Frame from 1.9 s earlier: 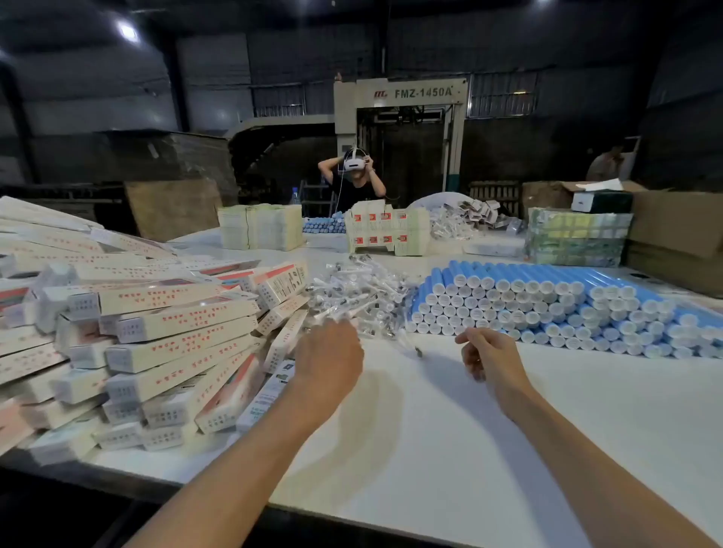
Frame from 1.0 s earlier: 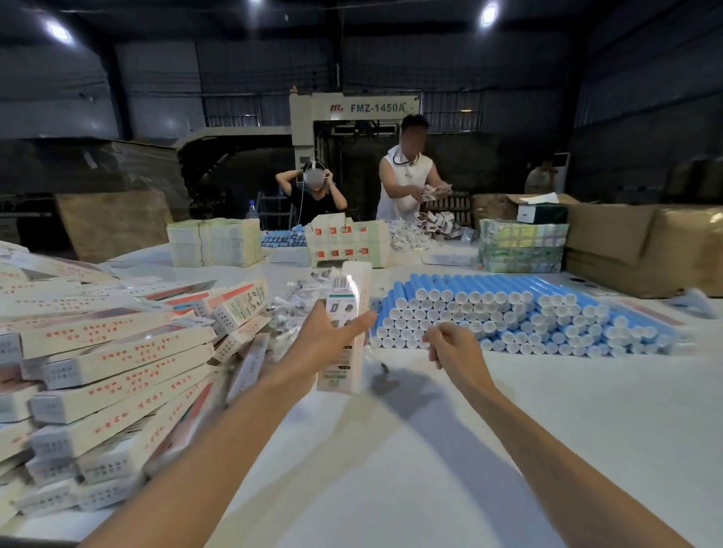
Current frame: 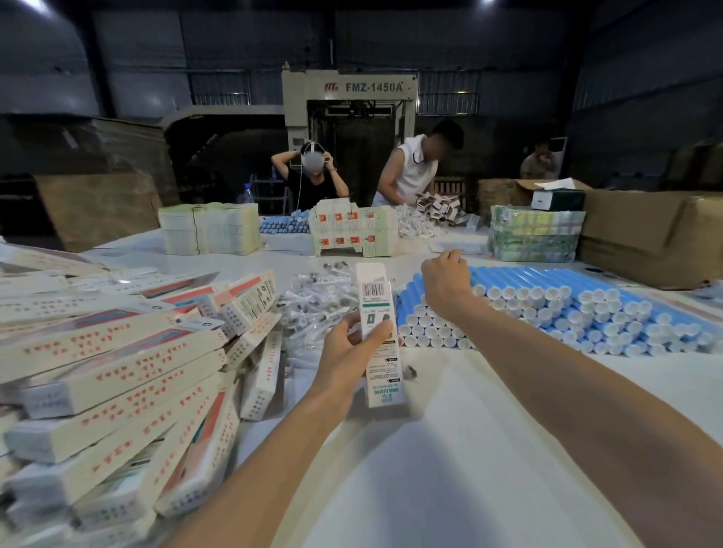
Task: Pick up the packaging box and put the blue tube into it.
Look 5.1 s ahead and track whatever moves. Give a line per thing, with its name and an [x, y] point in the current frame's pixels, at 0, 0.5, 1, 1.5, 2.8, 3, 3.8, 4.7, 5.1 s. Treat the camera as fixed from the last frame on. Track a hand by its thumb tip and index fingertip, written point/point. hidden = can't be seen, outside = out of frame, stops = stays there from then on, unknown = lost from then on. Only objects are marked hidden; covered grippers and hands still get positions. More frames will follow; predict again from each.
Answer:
white printed packaging box: [380, 337] [390, 345] [393, 354] [357, 340] [384, 345] [382, 346] [397, 363] [409, 379] [407, 378]
blue tube: hidden [443, 232] [421, 257] hidden hidden hidden hidden hidden hidden
left hand: [386, 328]/[378, 316] [402, 331]/[388, 316] [408, 339]/[396, 324] [364, 321]/[357, 313] [399, 334]/[387, 320] [396, 333]/[383, 319] [411, 337]/[390, 283] [424, 354]/[399, 296] [426, 355]/[392, 290]
right hand: [443, 284]/[441, 274] [451, 233]/[437, 245] [413, 261]/[435, 214] [406, 313]/[402, 308] [379, 273]/[378, 267] [387, 279]/[384, 273] [404, 313]/[408, 296] [426, 282]/[413, 290] [420, 298]/[416, 297]

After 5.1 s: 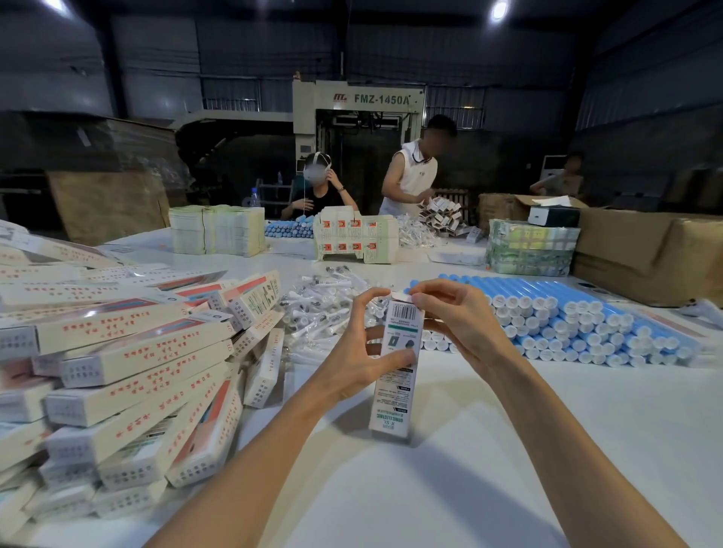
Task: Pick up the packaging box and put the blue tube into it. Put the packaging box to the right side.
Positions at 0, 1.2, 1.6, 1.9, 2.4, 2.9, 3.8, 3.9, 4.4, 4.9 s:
white printed packaging box: [396, 366] [418, 373] [599, 380] outside outside outside hidden hidden hidden hidden
white printed packaging box: [264, 367] [264, 367] [264, 367] [264, 367] [264, 367] [264, 367] [316, 344] [322, 342] [356, 327] [372, 303]
left hand: [416, 350]/[388, 291] [421, 343]/[394, 303] [452, 406]/[468, 387] [448, 401]/[471, 410] [437, 401]/[460, 413] [422, 386]/[442, 394] [287, 361]/[266, 347] [264, 362]/[268, 342] [343, 358]/[332, 332] [377, 315]/[365, 298]
right hand: [413, 299]/[409, 298] [425, 324]/[389, 335] [585, 376]/[605, 379] outside outside [612, 363]/[603, 355] [380, 358]/[379, 374] [382, 359]/[382, 376] [372, 318]/[350, 330] [432, 280]/[428, 294]

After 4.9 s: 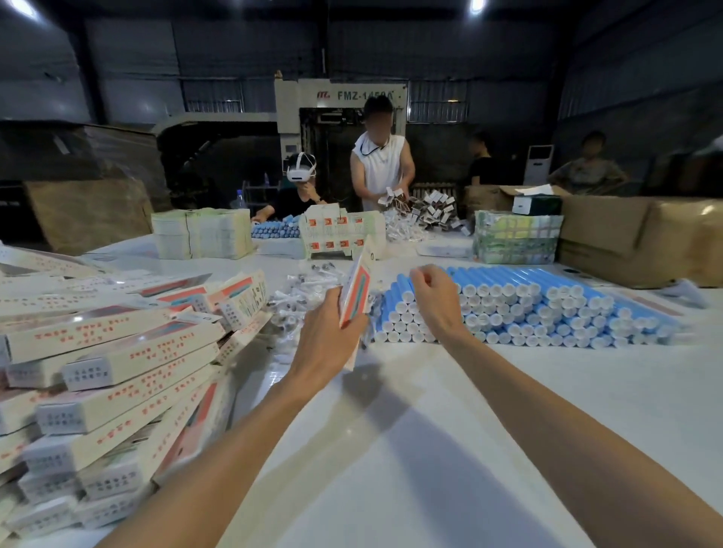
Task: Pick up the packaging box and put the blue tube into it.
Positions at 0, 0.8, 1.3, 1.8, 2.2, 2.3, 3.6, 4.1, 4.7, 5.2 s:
white printed packaging box: [356, 298] [335, 322] [377, 333] [372, 334] [326, 311] [306, 307] [332, 322] [365, 335] [359, 330] [372, 346]
blue tube: hidden [421, 252] [429, 213] [396, 246] hidden hidden hidden hidden hidden hidden
small white part in clear wrapper: hidden hidden hidden hidden hidden hidden [398, 295] [382, 243] hidden hidden
left hand: [362, 310]/[350, 294] [343, 307]/[342, 306] [383, 324]/[376, 311] [380, 328]/[370, 307] [332, 304]/[325, 294] [310, 299]/[302, 291] [337, 321]/[324, 308] [376, 342]/[364, 323] [369, 328]/[356, 313] [383, 346]/[359, 305]
right hand: [415, 273]/[412, 287] [440, 270]/[437, 264] [425, 213]/[480, 173] [386, 253]/[400, 201] [373, 277]/[368, 260] [377, 298]/[369, 295] [407, 301]/[409, 298] [384, 247]/[382, 228] [375, 265]/[371, 253] [381, 316]/[387, 284]

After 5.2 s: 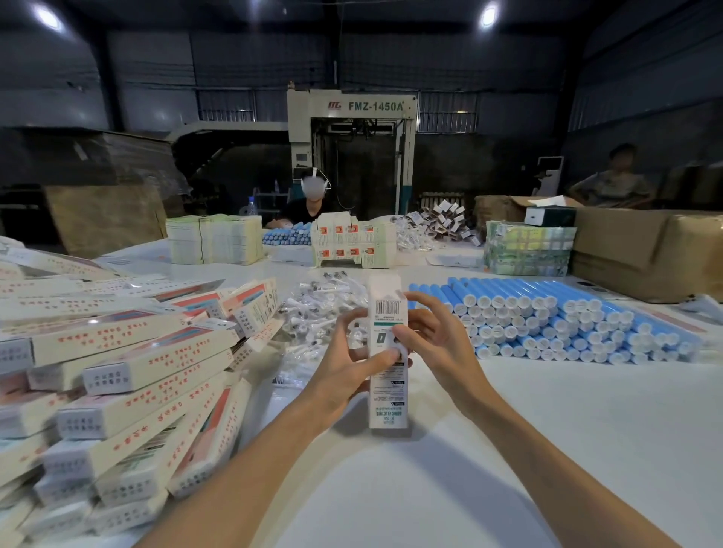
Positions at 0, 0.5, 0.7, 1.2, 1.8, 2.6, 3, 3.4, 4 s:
white printed packaging box: [387, 356] [395, 371] [395, 373] [402, 385] [399, 381] [402, 385] [400, 383] [401, 385] [427, 366]
left hand: [398, 356]/[373, 314] [407, 363]/[388, 308] [407, 366]/[389, 310] [416, 374]/[398, 312] [414, 371]/[385, 301] [417, 373]/[389, 310] [413, 373]/[391, 309] [414, 373]/[391, 314] [415, 366]/[388, 306]
right hand: [397, 326]/[402, 294] [400, 338]/[406, 313] [400, 335]/[406, 317] [420, 304]/[419, 304] [411, 313]/[411, 312] [416, 312]/[407, 312] [415, 322]/[404, 310] [413, 324]/[403, 311] [423, 340]/[408, 345]

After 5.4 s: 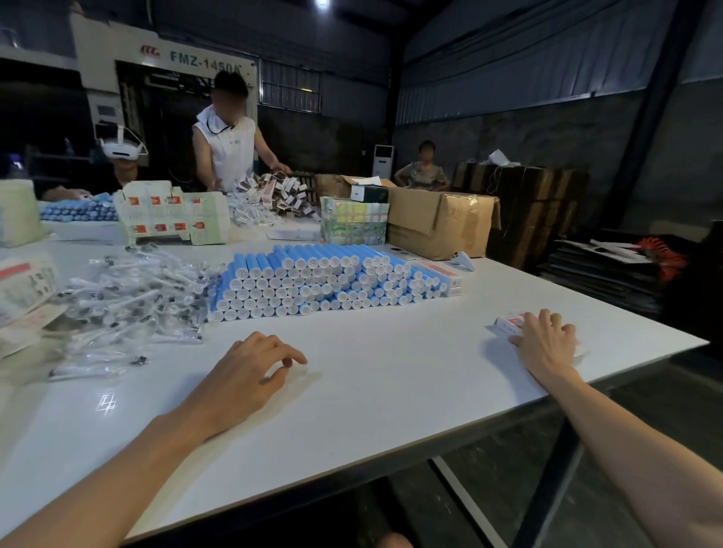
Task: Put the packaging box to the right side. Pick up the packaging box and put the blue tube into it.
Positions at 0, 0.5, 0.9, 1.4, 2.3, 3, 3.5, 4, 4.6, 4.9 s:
white printed packaging box: outside outside outside outside [182, 321] [189, 317] [187, 328] [122, 314] [124, 311] [169, 316]
blue tube: hidden hidden hidden hidden hidden [249, 219] [237, 235] hidden hidden hidden
left hand: [287, 368]/[305, 363] [236, 345]/[245, 344] [69, 358]/[61, 333] outside [179, 285]/[195, 298] [197, 284]/[207, 289] [201, 285]/[214, 295] [111, 271]/[138, 291] [113, 273]/[140, 284] [180, 286]/[184, 288]
right hand: [516, 332]/[531, 318] [254, 312]/[256, 323] [243, 327]/[243, 338] [234, 330]/[237, 341] [278, 242]/[290, 242] [261, 229]/[264, 218] [230, 232]/[251, 194] [214, 283]/[210, 278] [204, 314]/[202, 321] [232, 234]/[249, 221]

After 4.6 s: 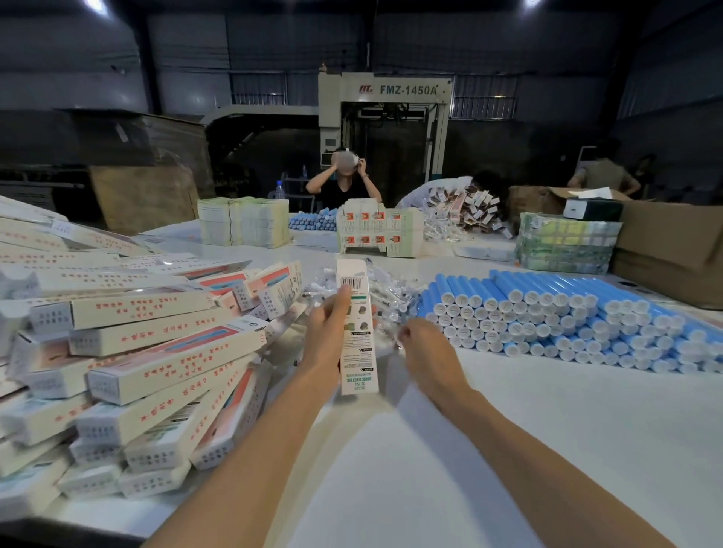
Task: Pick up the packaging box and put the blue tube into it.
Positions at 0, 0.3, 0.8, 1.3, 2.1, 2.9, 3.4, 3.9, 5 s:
white printed packaging box: [357, 329] [396, 345] [411, 354] [409, 351] [409, 359] [423, 364] [422, 364] [423, 363] [423, 370]
small white part in clear wrapper: hidden [457, 268] [421, 266] hidden hidden hidden hidden hidden hidden
left hand: [348, 289]/[364, 300] [402, 311]/[404, 312] [415, 315]/[418, 311] [410, 310]/[416, 308] [411, 307]/[413, 288] [427, 314]/[423, 290] [431, 315]/[416, 285] [427, 317]/[423, 287] [430, 318]/[422, 292]
right hand: [410, 336]/[407, 344] [457, 262]/[475, 248] [417, 270]/[424, 252] [438, 296]/[439, 279] [427, 311]/[423, 301] [446, 288]/[438, 287] [439, 298]/[436, 295] [446, 306]/[437, 296] [442, 300]/[433, 296]

